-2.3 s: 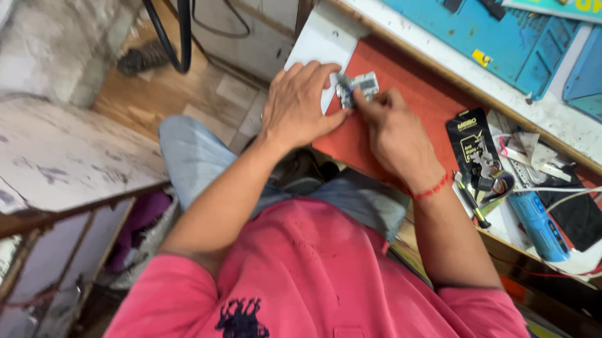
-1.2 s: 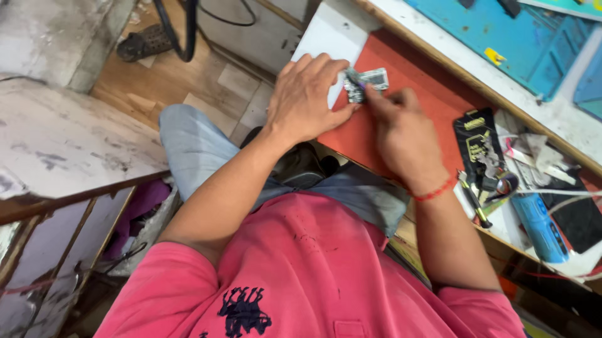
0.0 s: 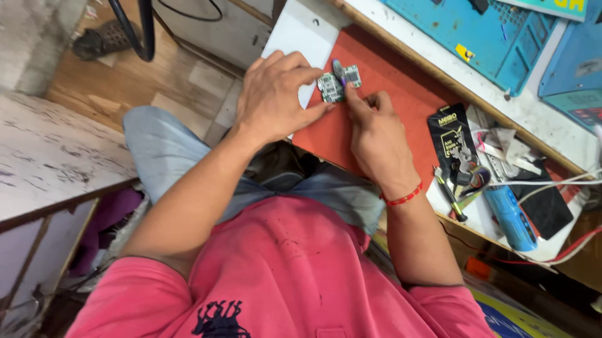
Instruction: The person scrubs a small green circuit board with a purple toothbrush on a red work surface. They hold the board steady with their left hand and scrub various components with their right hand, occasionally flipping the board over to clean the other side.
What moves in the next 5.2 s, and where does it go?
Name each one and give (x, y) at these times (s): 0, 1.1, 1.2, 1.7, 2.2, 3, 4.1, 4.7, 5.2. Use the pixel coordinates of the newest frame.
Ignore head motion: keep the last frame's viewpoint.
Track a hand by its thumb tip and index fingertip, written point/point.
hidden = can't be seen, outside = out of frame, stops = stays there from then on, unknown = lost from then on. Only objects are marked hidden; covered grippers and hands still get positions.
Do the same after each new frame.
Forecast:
purple toothbrush: (345, 84) (347, 95) (343, 99) (350, 82) (354, 83) (358, 85) (365, 89) (336, 104) (338, 87)
right hand: (362, 116)/(350, 87) (363, 125)/(351, 97) (364, 125)/(351, 96) (369, 110)/(356, 83) (373, 109)/(360, 81) (372, 119)/(358, 91) (375, 124)/(362, 96) (366, 127)/(347, 99) (360, 116)/(350, 90)

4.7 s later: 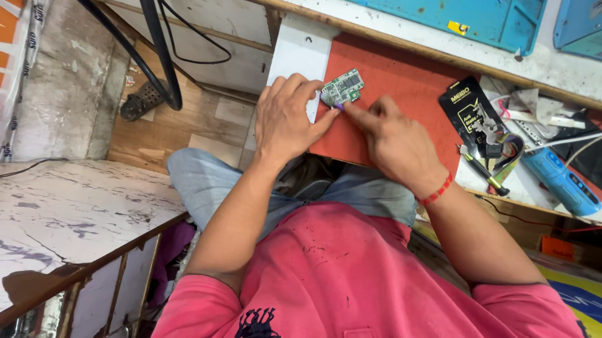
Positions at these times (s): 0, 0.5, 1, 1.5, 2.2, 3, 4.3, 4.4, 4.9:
small green circuit board: (342, 88) (343, 86) (329, 97) (329, 97) (328, 93) (336, 91) stops
purple toothbrush: (340, 107) (339, 91) (312, 176) (358, 126) (343, 101) (329, 96) (348, 96) (346, 105) (342, 117)
left hand: (335, 112)/(323, 85) (335, 110)/(318, 79) (324, 121)/(307, 96) (326, 120)/(307, 93) (325, 117)/(306, 90) (328, 113)/(307, 79) (326, 113)/(310, 86) stops
right hand: (374, 123)/(350, 100) (367, 114)/(351, 92) (333, 185)/(312, 168) (380, 156)/(362, 119) (364, 125)/(345, 100) (355, 122)/(338, 103) (366, 124)/(353, 102) (364, 128)/(350, 104) (359, 142)/(343, 121)

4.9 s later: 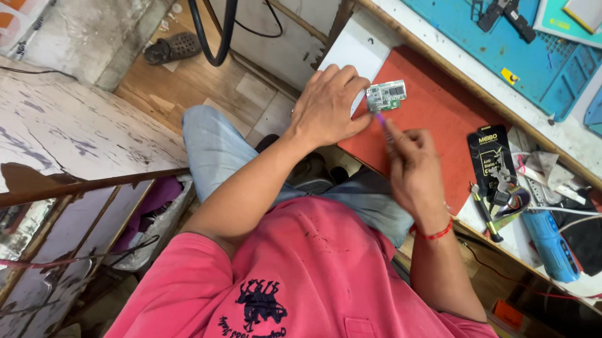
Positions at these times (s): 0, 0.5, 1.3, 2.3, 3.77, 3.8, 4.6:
purple toothbrush: (384, 125) (372, 126) (388, 119) (423, 88) (405, 91) (405, 91) (444, 98)
left hand: (368, 116)/(365, 87) (367, 126)/(368, 90) (369, 117)/(363, 89) (369, 117)/(359, 90) (370, 114)/(362, 89) (370, 114)/(362, 89) (357, 88)/(344, 86)
right hand: (391, 153)/(384, 129) (385, 153)/(377, 125) (387, 142)/(390, 129) (417, 101)/(421, 93) (404, 108)/(407, 86) (404, 108)/(408, 86) (441, 103)/(437, 106)

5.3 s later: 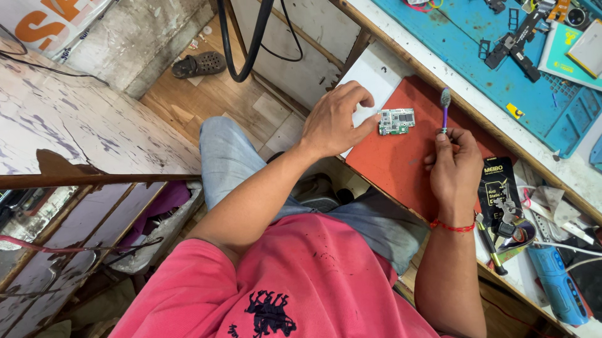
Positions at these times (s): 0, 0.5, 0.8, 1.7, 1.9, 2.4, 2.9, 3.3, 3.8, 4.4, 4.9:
purple toothbrush: (444, 125) (432, 128) (403, 131) (422, 117) (411, 125) (422, 119) (419, 122) (408, 132) (395, 125) (414, 119) (411, 122)
left hand: (377, 118)/(368, 107) (390, 143)/(389, 108) (388, 139)/(382, 110) (391, 136)/(383, 113) (390, 137)/(382, 115) (391, 137)/(385, 111) (389, 137)/(383, 111) (388, 137)/(378, 112) (388, 136)/(377, 108) (386, 138)/(375, 111) (383, 139)/(376, 109)
right hand: (442, 134)/(439, 136) (434, 147)/(436, 140) (418, 158)/(408, 132) (426, 146)/(420, 121) (414, 153)/(409, 127) (423, 153)/(414, 131) (424, 154)/(418, 130) (421, 155)/(413, 128) (416, 144)/(400, 123) (423, 146)/(414, 125) (418, 142)/(415, 123)

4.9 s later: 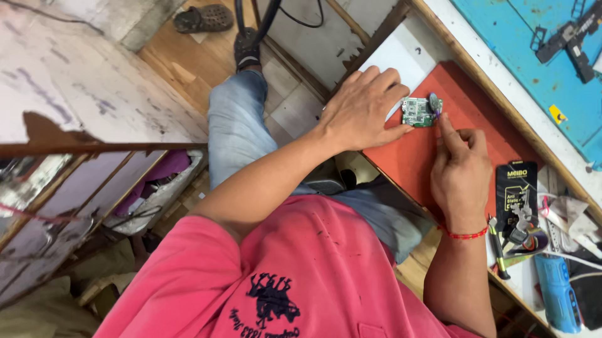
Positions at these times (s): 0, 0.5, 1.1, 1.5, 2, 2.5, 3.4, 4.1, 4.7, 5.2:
purple toothbrush: (438, 114) (440, 124) (480, 142) (478, 142) (432, 126) (443, 124) (425, 119) (415, 120) (424, 126) (431, 121)
left hand: (407, 131)/(403, 97) (404, 130)/(398, 100) (340, 47)/(350, 39) (363, 53)/(365, 49) (410, 131)/(412, 99) (405, 132)/(415, 92) (410, 126)/(420, 84) (406, 124)/(417, 85) (404, 125)/(413, 84) (409, 125)/(419, 85)
right hand: (443, 137)/(443, 116) (440, 141)/(444, 117) (484, 133)/(472, 138) (476, 133)/(462, 137) (422, 142)/(427, 127) (431, 141)/(450, 112) (434, 145)/(430, 118) (425, 142)/(419, 118) (429, 149)/(429, 128) (436, 150)/(434, 126)

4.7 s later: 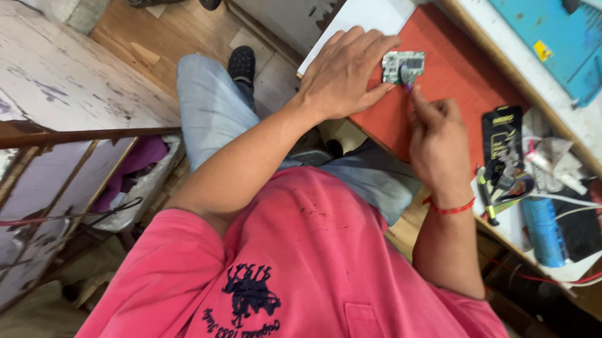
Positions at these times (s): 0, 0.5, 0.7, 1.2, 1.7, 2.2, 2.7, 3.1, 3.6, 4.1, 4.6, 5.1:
purple toothbrush: (410, 87) (417, 81) (423, 72) (424, 81) (414, 81) (412, 85) (403, 78) (412, 66) (423, 55) (445, 54) (416, 69) (396, 76)
left hand: (389, 88)/(396, 40) (393, 88)/(402, 41) (395, 84)/(405, 36) (393, 88)/(404, 40) (392, 85)/(403, 36) (394, 90)/(406, 44) (392, 88)/(405, 40) (393, 89)/(406, 30) (394, 90)/(397, 61) (394, 88)/(403, 51) (391, 90)/(403, 41) (391, 87)/(406, 37)
right hand: (417, 113)/(415, 90) (424, 113)/(421, 87) (425, 96)/(426, 72) (427, 111)/(428, 82) (421, 111)/(422, 85) (418, 115)/(415, 86) (410, 103)/(408, 77) (423, 95)/(421, 63) (435, 61)/(433, 31) (453, 81)/(449, 51) (419, 99)/(417, 70) (420, 106)/(407, 74)

